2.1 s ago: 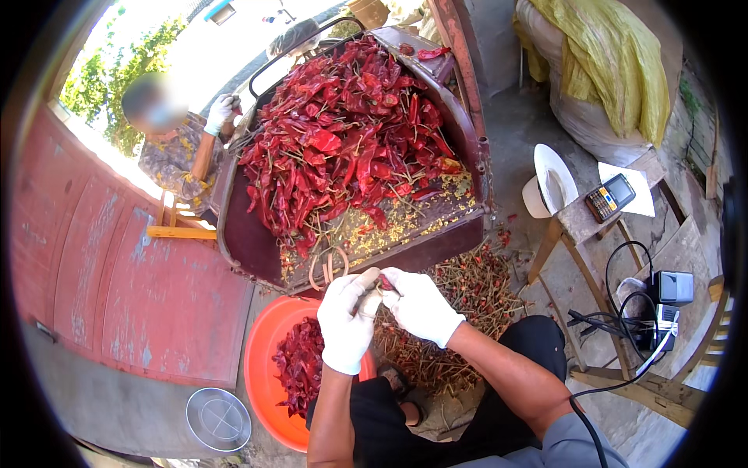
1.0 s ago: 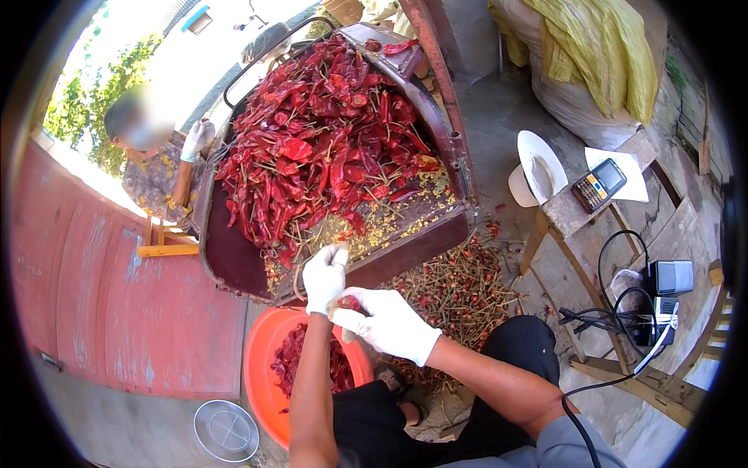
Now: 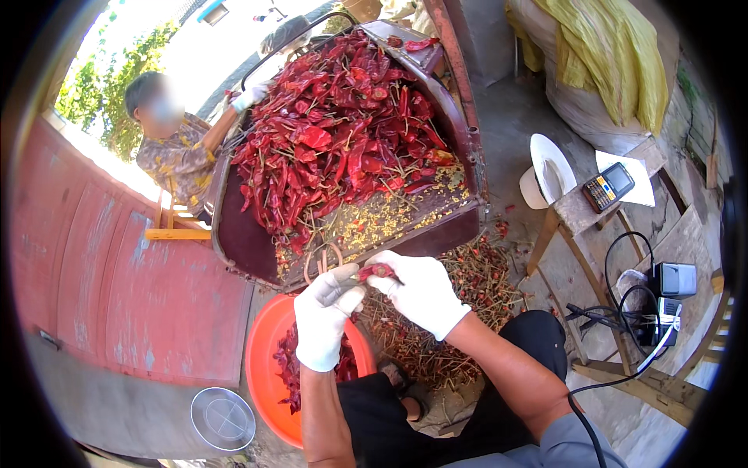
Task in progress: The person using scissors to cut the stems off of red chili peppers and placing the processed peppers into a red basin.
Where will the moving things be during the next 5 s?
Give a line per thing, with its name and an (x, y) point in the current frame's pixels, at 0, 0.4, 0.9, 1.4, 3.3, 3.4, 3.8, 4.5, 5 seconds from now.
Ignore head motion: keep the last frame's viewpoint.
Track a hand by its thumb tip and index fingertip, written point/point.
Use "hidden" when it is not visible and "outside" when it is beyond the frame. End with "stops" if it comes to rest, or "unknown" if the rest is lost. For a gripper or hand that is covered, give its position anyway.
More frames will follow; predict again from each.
scissors with tan loop handles: (321, 249) (321, 249) (321, 249) (321, 249) (369, 284) (368, 284) (370, 288) (361, 291) (376, 287)
handful of red chili peppers: (378, 273) (377, 282) (383, 286) (391, 283) (400, 264) (399, 264) (402, 267) (403, 263) (398, 269)
left hand: (360, 288)/(355, 270) (365, 292)/(357, 277) (372, 300)/(366, 294) (335, 275)/(336, 270) (373, 301)/(364, 271) (373, 300)/(363, 270) (373, 300)/(366, 273) (368, 296)/(363, 282) (373, 305)/(369, 267)
right hand: (373, 280)/(371, 265) (375, 287)/(372, 274) (373, 296)/(377, 295) (376, 276)/(375, 288) (386, 276)/(389, 277) (386, 276)/(389, 278) (391, 283)/(389, 279) (389, 273)/(395, 270) (397, 283)/(392, 264)

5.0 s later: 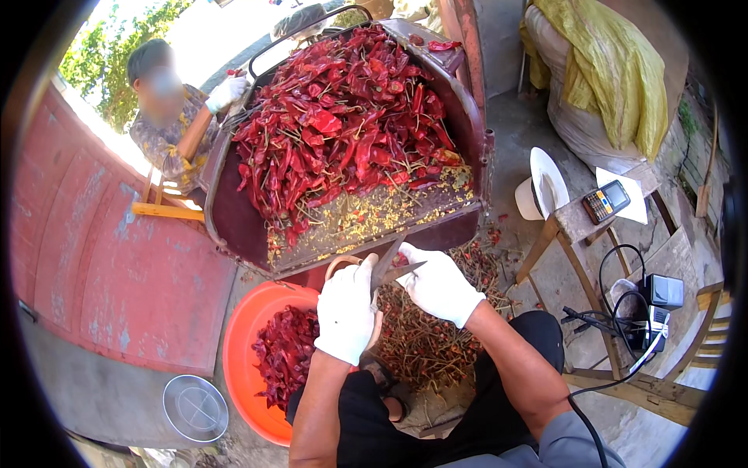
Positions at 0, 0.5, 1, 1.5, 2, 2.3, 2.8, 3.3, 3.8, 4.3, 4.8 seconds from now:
scissors with tan loop handles: (378, 277) (376, 280) (373, 279) (381, 281) (371, 280) (371, 280) (372, 287) (369, 284) (374, 288) (337, 243) (342, 225)
handful of red chili peppers: (400, 261) (398, 269) (393, 270) (400, 268) (386, 269) (384, 274) (382, 279) (378, 280) (380, 282) (388, 274) (397, 257)
left hand: (371, 296)/(371, 256) (367, 308)/(368, 260) (369, 307)/(364, 263) (373, 311)/(375, 271) (365, 306)/(363, 267) (369, 305)/(366, 264) (367, 315)/(364, 284) (365, 298)/(363, 274) (366, 317)/(364, 288) (343, 256)/(327, 243) (409, 284)/(379, 243)
right hand: (398, 275)/(395, 256) (395, 284)/(392, 262) (391, 286)/(388, 266) (396, 285)/(399, 265) (394, 276)/(388, 265) (396, 279)/(388, 270) (392, 284)/(387, 278) (386, 286)/(389, 279) (389, 287)/(399, 286) (391, 258)/(382, 269) (410, 230)/(388, 245)

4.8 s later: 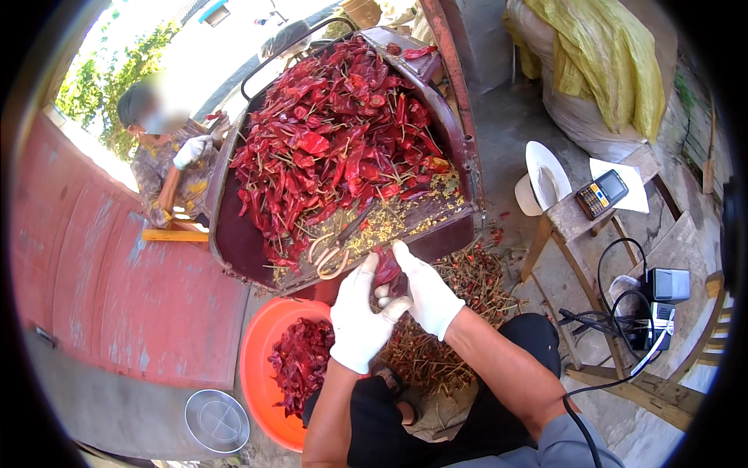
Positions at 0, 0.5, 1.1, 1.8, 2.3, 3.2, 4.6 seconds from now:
handful of red chili peppers: (387, 270) (310, 326) hidden hidden hidden hidden hidden
handful of red chili peppers: hidden hidden hidden (345, 279) (363, 292) (369, 270) (377, 275)
left hand: (401, 295)/(369, 258) (315, 332)/(301, 313) (301, 266)/(289, 256) (341, 300)/(331, 280) (356, 294)/(351, 284) (333, 271)/(333, 261) (367, 281)/(367, 268)
right hand: (397, 244)/(377, 260) (337, 318)/(344, 304) (345, 306)/(346, 307) (343, 290)/(342, 277) (368, 299)/(364, 283) (369, 276)/(357, 265) (391, 279)/(381, 255)

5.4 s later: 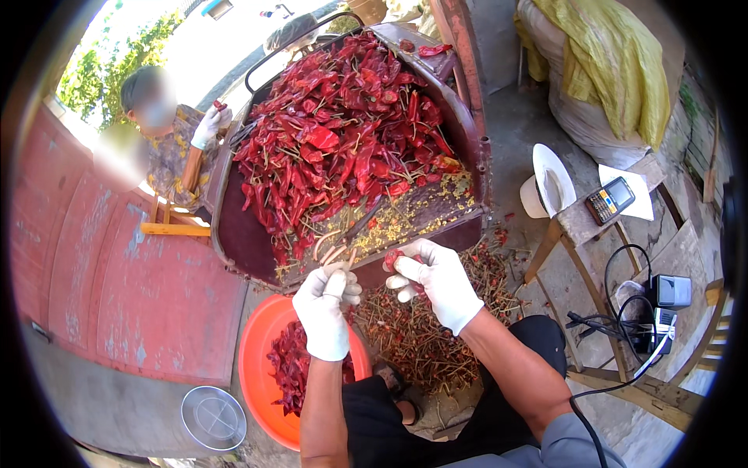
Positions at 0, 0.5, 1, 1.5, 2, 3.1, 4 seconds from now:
handful of red chili peppers: (395, 263) (401, 277) (418, 259) (387, 245) (400, 267) (389, 263) (380, 310)
left hand: (343, 271)/(348, 269) (362, 214)/(354, 204) (362, 198)/(355, 197) (384, 271)/(384, 263) (398, 303)/(400, 295) (372, 267)/(372, 267) (365, 290)/(369, 283)
right hand: (395, 261)/(388, 257) (385, 277)/(380, 279) (391, 252)/(390, 263) (397, 253)/(399, 252) (390, 269)/(391, 265) (398, 278)/(395, 244) (372, 307)/(372, 314)

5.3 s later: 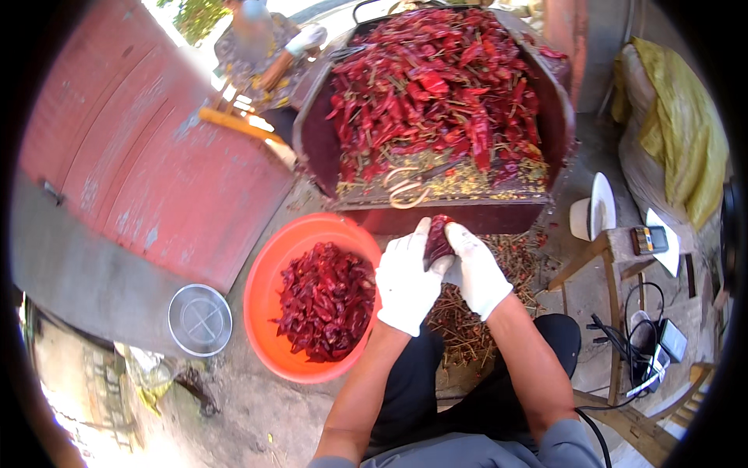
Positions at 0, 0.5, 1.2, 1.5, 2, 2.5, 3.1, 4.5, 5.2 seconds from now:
handful of red chili peppers: (438, 240) (327, 277) hidden hidden hidden hidden hidden hidden hidden
handful of red chili peppers: hidden hidden hidden (477, 168) (487, 200) (456, 225) (472, 225) (490, 201) (465, 226)
left hand: (445, 259)/(428, 218) (334, 279)/(321, 256) (492, 185)/(483, 175) (473, 185)/(465, 180) (466, 225)/(467, 211) (447, 212)/(446, 212) (419, 173)/(426, 190) (462, 228)/(471, 211) (451, 226)/(452, 213)
right hand: (453, 222)/(437, 225) (440, 230)/(426, 231) (445, 229)/(430, 243) (484, 205)/(482, 200) (479, 210)/(485, 200) (453, 234)/(458, 228) (464, 213)/(449, 207) (491, 193)/(481, 193) (455, 230)/(456, 216)

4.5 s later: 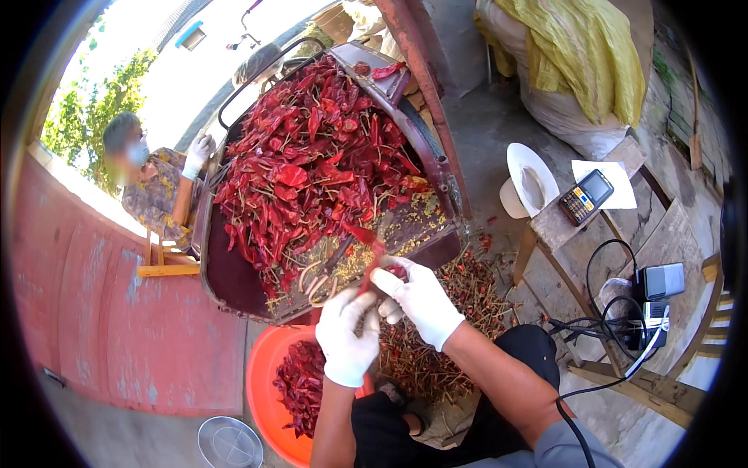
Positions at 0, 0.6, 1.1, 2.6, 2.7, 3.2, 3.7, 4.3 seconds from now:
handful of red chili peppers: (383, 274) (369, 310) (365, 325) (361, 309) (365, 300) (366, 292) (367, 304) (362, 331)
left hand: (371, 310)/(368, 294) (353, 320)/(349, 307) (338, 317)/(351, 320) (367, 242)/(363, 232) (357, 238)/(352, 230) (346, 301)/(343, 293) (341, 317)/(339, 303) (340, 319)/(348, 323)
right hand: (375, 272)/(372, 269) (363, 318)/(360, 302) (355, 335)/(362, 329) (341, 322)/(350, 313) (346, 310)/(358, 300) (351, 308)/(356, 277) (350, 317)/(356, 305) (357, 340)/(363, 329)

